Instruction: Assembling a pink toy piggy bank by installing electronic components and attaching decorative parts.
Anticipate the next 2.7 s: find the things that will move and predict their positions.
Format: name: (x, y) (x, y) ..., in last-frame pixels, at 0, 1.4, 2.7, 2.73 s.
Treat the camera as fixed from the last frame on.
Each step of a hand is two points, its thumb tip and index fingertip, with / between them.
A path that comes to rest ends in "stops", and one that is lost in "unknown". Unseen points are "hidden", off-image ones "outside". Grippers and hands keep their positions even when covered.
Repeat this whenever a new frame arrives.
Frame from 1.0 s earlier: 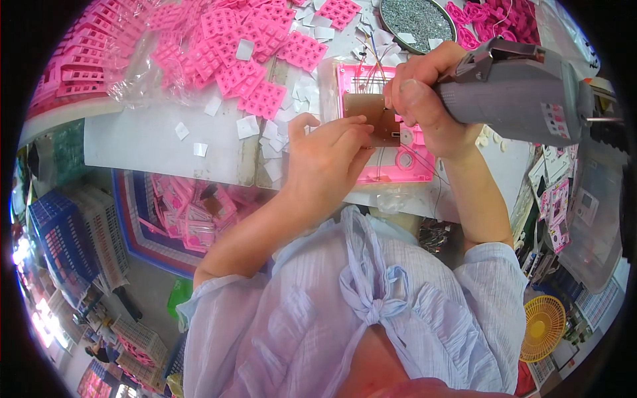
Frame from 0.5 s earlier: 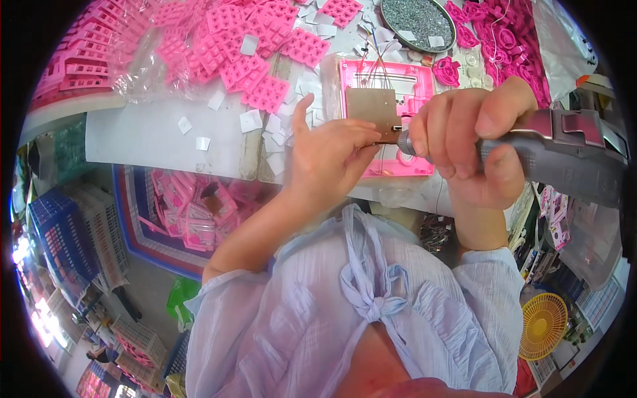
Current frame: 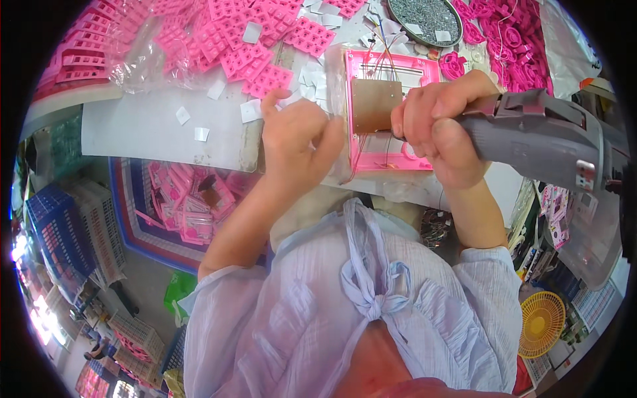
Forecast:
gray electric screwdriver: (523, 135) (476, 58) hidden hidden
thin red wires: (387, 151) (387, 151) (381, 119) (382, 120)
left hand: (337, 124)/(326, 136) (373, 169)/(375, 160) (371, 130)/(370, 121) (372, 131)/(371, 121)
right hand: (430, 128)/(440, 104) (364, 74)/(384, 63) (389, 121)/(390, 119) (389, 121)/(390, 120)

